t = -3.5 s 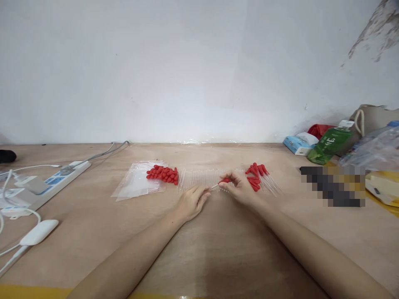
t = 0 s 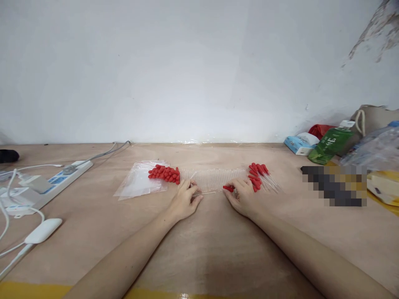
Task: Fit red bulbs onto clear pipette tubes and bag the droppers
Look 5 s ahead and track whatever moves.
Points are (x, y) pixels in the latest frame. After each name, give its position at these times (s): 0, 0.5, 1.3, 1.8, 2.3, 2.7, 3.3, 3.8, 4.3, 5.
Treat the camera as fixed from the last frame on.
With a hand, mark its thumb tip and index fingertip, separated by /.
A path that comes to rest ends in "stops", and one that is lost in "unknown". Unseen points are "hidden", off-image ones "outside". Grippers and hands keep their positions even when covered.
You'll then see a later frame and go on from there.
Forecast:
red rubber bulb: (229, 189) (223, 192) (222, 197) (221, 198) (227, 185) (267, 158) hidden hidden hidden hidden
clear pipette tube: (205, 194) (207, 192) (210, 196) (210, 197) (216, 190) (269, 173) hidden hidden hidden hidden
red rubber bulb: hidden hidden hidden hidden hidden hidden (252, 177) (251, 170) (252, 170) (221, 190)
clear pipette tube: hidden hidden hidden hidden hidden hidden hidden (188, 179) (189, 178) (205, 187)
left hand: (202, 196)/(202, 194) (207, 191)/(206, 193) (207, 196)/(209, 201) (208, 197)/(210, 203) (212, 198)/(214, 194) (212, 195)/(213, 190) (196, 184)/(193, 180) (190, 181)/(186, 178) (189, 181)/(185, 180) (201, 185)/(199, 186)
right hand: (227, 189)/(227, 189) (222, 194)/(219, 193) (223, 197)/(217, 197) (219, 200)/(214, 199) (223, 186)/(222, 179) (262, 159)/(264, 156) (252, 175)/(252, 177) (249, 172)/(250, 174) (253, 163)/(253, 162) (220, 192)/(217, 190)

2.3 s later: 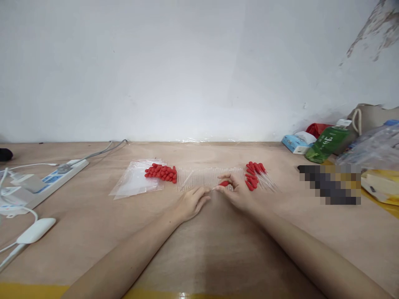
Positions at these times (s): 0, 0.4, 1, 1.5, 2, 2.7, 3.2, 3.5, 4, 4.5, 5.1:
red rubber bulb: (224, 184) (264, 157) hidden hidden hidden hidden hidden hidden hidden hidden hidden
clear pipette tube: (212, 189) (266, 172) hidden hidden hidden hidden hidden hidden hidden hidden hidden
red rubber bulb: hidden hidden (250, 175) (248, 169) (249, 169) (218, 189) (219, 188) (219, 189) (218, 194) (218, 194) (226, 181)
clear pipette tube: hidden hidden hidden (185, 178) (186, 177) (201, 186) (204, 188) (207, 190) (206, 193) (207, 193) (211, 187)
left hand: (208, 197)/(211, 193) (208, 194)/(210, 189) (192, 183)/(190, 179) (187, 179)/(183, 177) (185, 179)/(182, 179) (197, 184)/(196, 185) (202, 187)/(203, 189) (199, 191)/(210, 188) (201, 193)/(210, 191) (204, 193)/(212, 192) (209, 193)/(210, 182)
right hand: (219, 185)/(218, 177) (259, 158)/(261, 154) (249, 173)/(249, 176) (246, 171)/(247, 173) (250, 162)/(251, 161) (217, 191)/(213, 189) (218, 190)/(214, 189) (219, 191)/(214, 190) (218, 195)/(214, 195) (216, 196)/(214, 195) (220, 184)/(221, 177)

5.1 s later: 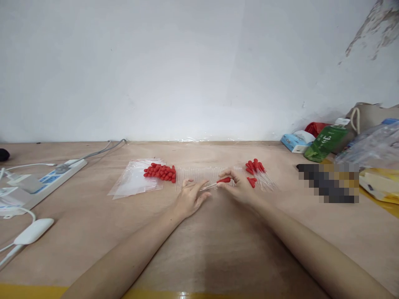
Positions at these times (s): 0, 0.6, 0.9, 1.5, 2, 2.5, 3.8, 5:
red rubber bulb: (225, 180) (259, 160) hidden hidden hidden hidden hidden hidden
clear pipette tube: (210, 186) (261, 176) hidden hidden hidden hidden hidden hidden
red rubber bulb: hidden hidden hidden (250, 178) (246, 176) (225, 171) (220, 186) (217, 190)
clear pipette tube: hidden hidden hidden hidden (184, 179) (184, 179) (203, 190) (204, 191)
left hand: (208, 193)/(209, 181) (201, 186)/(201, 181) (199, 185)/(198, 182) (199, 185)/(197, 182) (191, 180)/(187, 174) (188, 181)/(185, 179) (200, 196)/(199, 191) (204, 190)/(203, 192)
right hand: (219, 183)/(220, 177) (257, 162)/(255, 157) (255, 166)/(254, 165) (257, 180)/(251, 184) (254, 176)/(250, 177) (231, 176)/(226, 171) (220, 188)/(216, 187) (217, 191)/(211, 190)

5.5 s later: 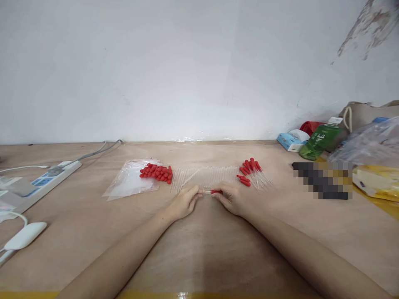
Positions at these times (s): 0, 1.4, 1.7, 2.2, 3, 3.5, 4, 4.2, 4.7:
red rubber bulb: (216, 192) (245, 164) hidden hidden hidden hidden hidden hidden hidden
clear pipette tube: (203, 193) (255, 178) hidden hidden hidden hidden hidden hidden hidden
red rubber bulb: (242, 178) (242, 178) (242, 178) (241, 175) (240, 171) (241, 173) (247, 170) (241, 171) (221, 189)
clear pipette tube: (190, 177) (190, 177) (190, 176) (191, 177) (204, 194) (204, 192) (202, 189) (201, 188) (206, 189)
left hand: (200, 195)/(204, 197) (194, 184)/(193, 179) (191, 181)/(190, 178) (189, 180)/(185, 181) (199, 194)/(197, 196) (203, 192)/(202, 193) (199, 190)/(201, 189) (197, 189)/(203, 186) (201, 191)/(204, 191)
right hand: (214, 194)/(210, 193) (242, 157)/(243, 160) (241, 160)/(242, 159) unknown

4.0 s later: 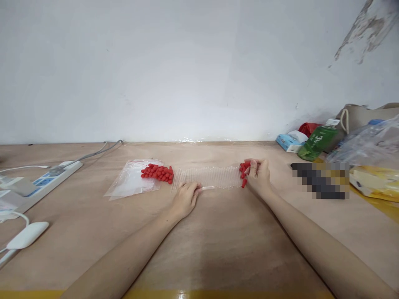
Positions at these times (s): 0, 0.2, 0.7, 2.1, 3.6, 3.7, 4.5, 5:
red rubber bulb: (247, 170) (241, 172) (221, 189) (218, 196) hidden hidden hidden hidden
red rubber bulb: hidden hidden hidden hidden (242, 174) (242, 173) (212, 195) (214, 196)
left hand: (199, 190)/(202, 189) (198, 189)/(203, 187) (202, 191)/(205, 191) (202, 195)/(210, 195) (187, 181)/(182, 179) (186, 182)/(181, 179) (180, 190)/(173, 184) (167, 187)/(171, 182)
right hand: (252, 161)/(250, 161) (243, 167)/(242, 168) (221, 192)/(218, 191) (216, 198)/(212, 196) (241, 172)/(245, 177) (242, 171)/(244, 178) (216, 198)/(217, 204) (217, 198)/(220, 205)

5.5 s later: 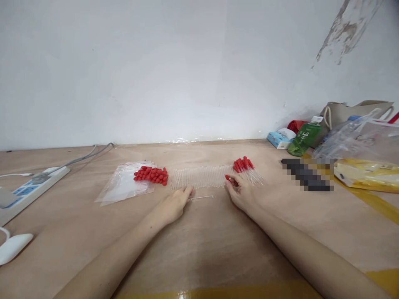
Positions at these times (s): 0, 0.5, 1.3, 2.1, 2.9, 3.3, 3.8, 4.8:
red rubber bulb: (229, 179) (218, 190) (217, 195) (213, 198) (247, 155) hidden hidden hidden
clear pipette tube: (201, 198) (201, 192) (205, 195) (204, 197) (249, 171) hidden hidden hidden
red rubber bulb: (238, 181) (238, 181) (238, 181) (238, 181) (238, 181) (237, 179) (230, 182) (214, 190)
left hand: (187, 200)/(192, 200) (199, 193)/(199, 197) (197, 196)/(208, 194) (201, 198)/(209, 197) (200, 190)/(200, 187) (197, 189)/(193, 182) (191, 185)/(189, 181) (186, 186)/(182, 187)
right hand: (227, 182)/(225, 177) (218, 191)/(213, 190) (216, 197)/(211, 196) (212, 200)/(205, 197) (245, 157)/(245, 152) (235, 176)/(239, 176) unknown

